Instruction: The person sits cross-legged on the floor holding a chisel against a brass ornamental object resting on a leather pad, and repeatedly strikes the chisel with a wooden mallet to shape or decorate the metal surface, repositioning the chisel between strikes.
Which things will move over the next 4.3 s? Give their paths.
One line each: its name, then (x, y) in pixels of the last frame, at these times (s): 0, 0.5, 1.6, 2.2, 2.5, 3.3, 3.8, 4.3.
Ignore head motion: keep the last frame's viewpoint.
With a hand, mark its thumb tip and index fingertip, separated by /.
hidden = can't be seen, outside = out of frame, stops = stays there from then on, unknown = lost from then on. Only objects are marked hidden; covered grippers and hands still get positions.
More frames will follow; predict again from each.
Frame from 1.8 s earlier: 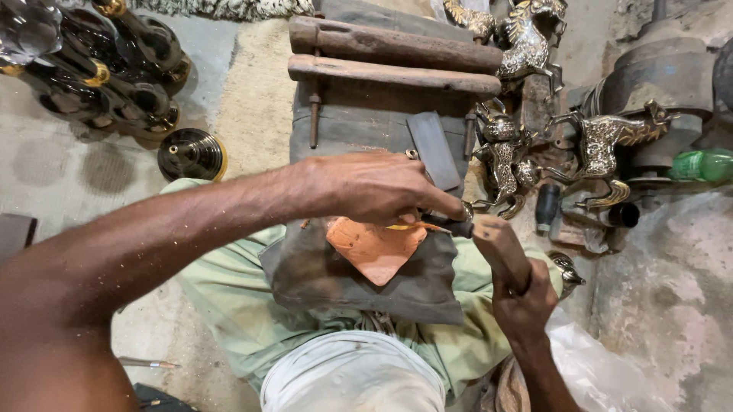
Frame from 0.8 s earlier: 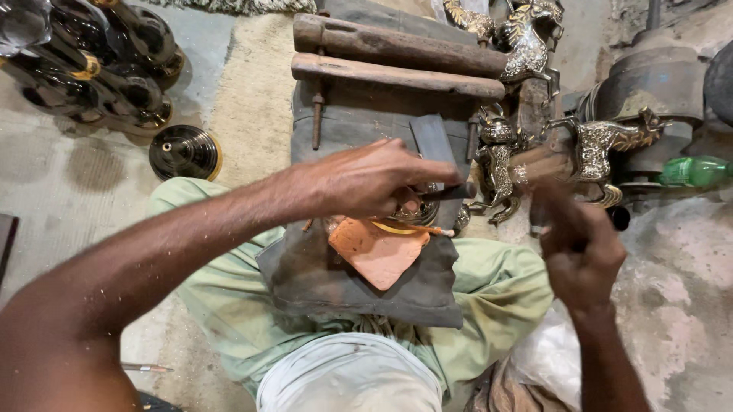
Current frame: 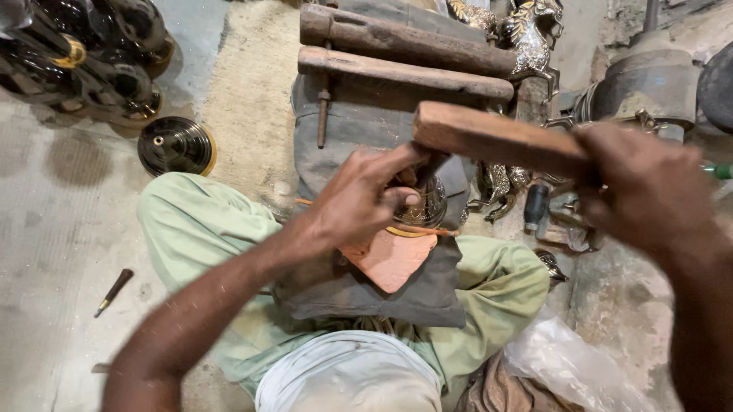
dark-handled metal chisel: (426, 172) (387, 175) (463, 211) (459, 215) (458, 218) (416, 166) (391, 160) (445, 187)
wooden stick mallet: (510, 143) (470, 118) (559, 235) (529, 246) (607, 266) (540, 128) (504, 79) (603, 158)
left hand: (416, 192)/(433, 151) (403, 198)/(387, 159) (422, 217)/(475, 198) (419, 217)/(478, 211) (417, 221)/(479, 213) (403, 196)/(418, 142) (399, 193)/(390, 149) (418, 203)/(457, 171)
right hand: (582, 183)/(588, 137) (587, 136)/(574, 81) (531, 263)/(569, 246) (517, 273)/(552, 260) (537, 266)/(582, 251) (595, 182)/(615, 133) (601, 141)/(595, 115) (567, 224)/(605, 191)

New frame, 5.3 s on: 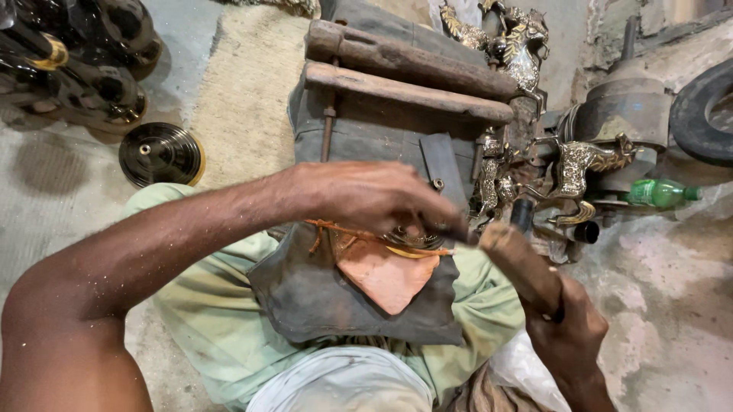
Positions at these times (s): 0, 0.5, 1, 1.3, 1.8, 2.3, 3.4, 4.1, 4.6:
dark-handled metal chisel: (449, 232) (452, 233) (440, 192) (410, 170) (384, 172) (437, 194) (448, 216) (422, 166) (389, 159)
wooden stick mallet: (523, 269) (538, 267) (595, 186) (527, 138) (485, 133) (614, 154) (608, 235) (557, 124) (475, 134)
left hand: (420, 241)/(469, 232) (424, 237)/(475, 230) (409, 204)/(450, 178) (400, 202)/(411, 158) (393, 201)/(389, 167) (416, 214)/(452, 180) (395, 202)/(462, 204) (409, 197)/(427, 150) (387, 191)/(387, 145)
right hand: (522, 290)/(557, 277) (545, 276)/(581, 267) (568, 248)/(593, 204) (571, 197)/(575, 160) (570, 153)/(562, 131) (564, 224)/(593, 200) (584, 242)/(612, 220) (584, 195)/(592, 140) (566, 173)/(554, 134)

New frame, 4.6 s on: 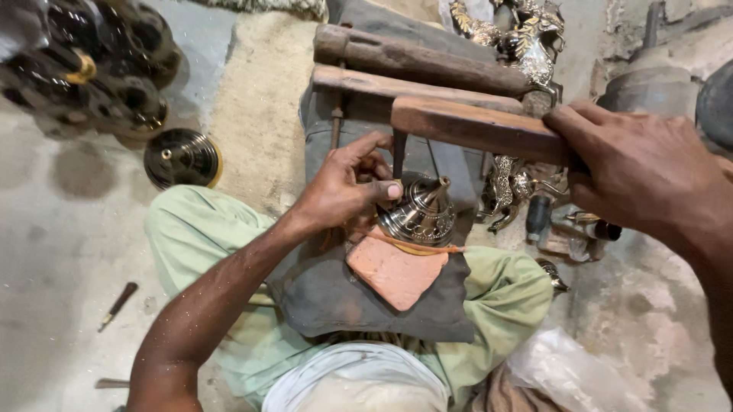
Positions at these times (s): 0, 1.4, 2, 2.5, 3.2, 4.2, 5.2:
dark-handled metal chisel: (399, 158) (355, 188) (425, 186) (387, 183) (352, 199) (412, 186) (386, 177)
wooden stick mallet: (487, 130) (419, 149) (512, 129) (445, 147) (418, 159) (483, 135) (451, 110)
left hand: (397, 189)/(397, 143) (376, 195)/(377, 163) (390, 207)/(437, 173) (376, 197)/(412, 151) (391, 199)/(373, 177) (382, 196)/(432, 166) (391, 199)/(386, 154)
right hand: (583, 168)/(570, 129) (510, 175)/(493, 132) (476, 198)/(491, 172) (521, 186)/(512, 132) (516, 182)/(504, 134) (514, 194)/(534, 155) (540, 168)/(539, 129)

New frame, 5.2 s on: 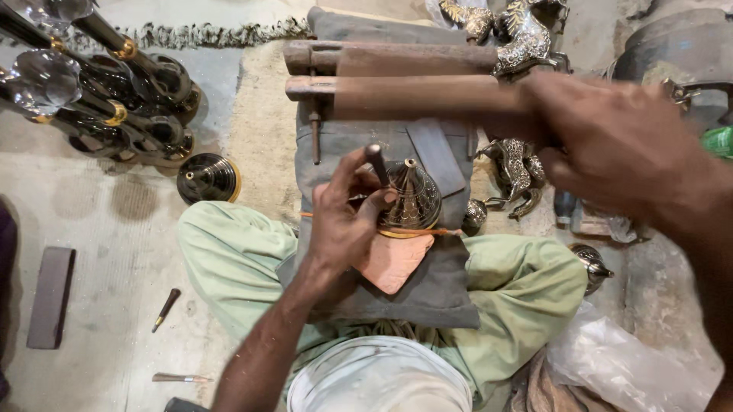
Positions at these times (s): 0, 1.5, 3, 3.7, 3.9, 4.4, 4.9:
dark-handled metal chisel: (380, 169) (419, 183) (373, 162) (394, 156) (401, 159) (425, 185) (411, 153)
wooden stick mallet: (441, 97) (516, 144) (449, 98) (492, 75) (512, 129) (582, 153) (507, 123)
left hand: (389, 191)/(377, 148) (396, 197)/(431, 167) (392, 188)/(377, 143) (395, 188)/(396, 142) (399, 185)/(410, 139) (404, 194)/(442, 163) (403, 180)/(416, 134)
right hand: (543, 142)/(536, 101) (575, 174)/(576, 139) (550, 124)/(526, 67) (575, 123)/(571, 71) (590, 155)/(582, 113) (588, 178)/(609, 146) (586, 146)/(578, 106)

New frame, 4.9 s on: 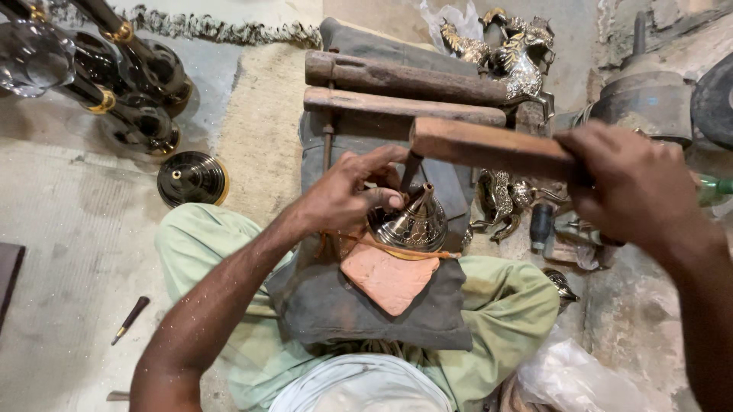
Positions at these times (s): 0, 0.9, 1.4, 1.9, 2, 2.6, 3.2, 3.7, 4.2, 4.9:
dark-handled metal chisel: (410, 172) (404, 161) (417, 170) (424, 186) (423, 185) (394, 152) (428, 182) (442, 205) stops
wooden stick mallet: (498, 150) (490, 119) (517, 151) (524, 163) (616, 103) (473, 90) (522, 141) (550, 187) (556, 197) (526, 216)
left hand: (400, 197)/(417, 153) (399, 194)/(404, 143) (406, 199)/(428, 156) (400, 194)/(441, 174) (402, 196)/(434, 172) (394, 186)/(395, 139) (404, 194)/(432, 166) (408, 212)/(454, 191) (417, 217)/(459, 193) (410, 213)/(453, 196)
right hand: (569, 179)/(564, 142) (571, 147)/(563, 112) (578, 192)/(573, 148) (577, 172)/(588, 155) (574, 175)/(585, 146) (553, 126)/(535, 82) (562, 187)/(571, 140) (544, 228)/(582, 190) (558, 250)/(584, 211) (557, 248)/(593, 211)

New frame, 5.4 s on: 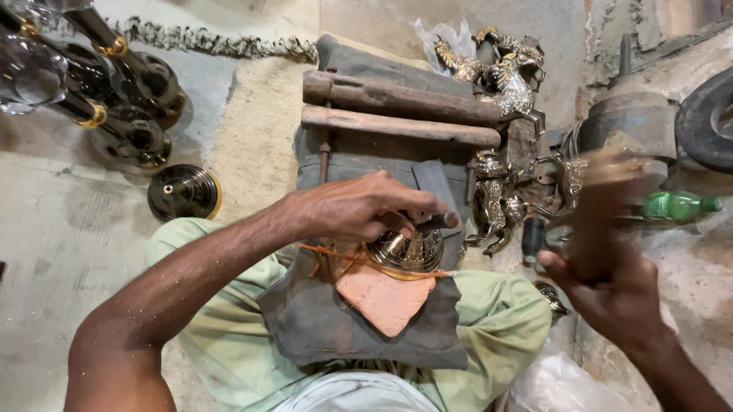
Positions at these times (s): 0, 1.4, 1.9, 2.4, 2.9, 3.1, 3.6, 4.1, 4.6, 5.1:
dark-handled metal chisel: (435, 223) (424, 214) (420, 207) (419, 201) (320, 93) (356, 133) (355, 140) (334, 127) (377, 178) (384, 185)
wooden stick mallet: (601, 215) (619, 188) (531, 207) (541, 194) (546, 212) (486, 240) (419, 321) (428, 324) (420, 298) (446, 180)
engraved conical brass ornament: (408, 247) (408, 247) (408, 247) (408, 247) (408, 247) (408, 247) (398, 240) (378, 223) (384, 229) (377, 222)
left hand: (409, 233)/(452, 217) (401, 223)/(442, 203) (403, 223)/(424, 202) (401, 219)/(427, 197) (336, 119)/(325, 85) (362, 152)/(366, 141) (373, 174)/(357, 159) (355, 163)/(332, 146) (380, 206)/(379, 176) (371, 210)/(393, 165)
right hand: (546, 273)/(577, 230) (577, 259)/(604, 217) (582, 251)/(600, 210) (592, 244)/(611, 196) (549, 276)/(570, 234) (481, 291)/(500, 261) (409, 309)/(421, 292) (407, 272)/(412, 254) (413, 301)/(419, 283) (463, 232)/(470, 193)

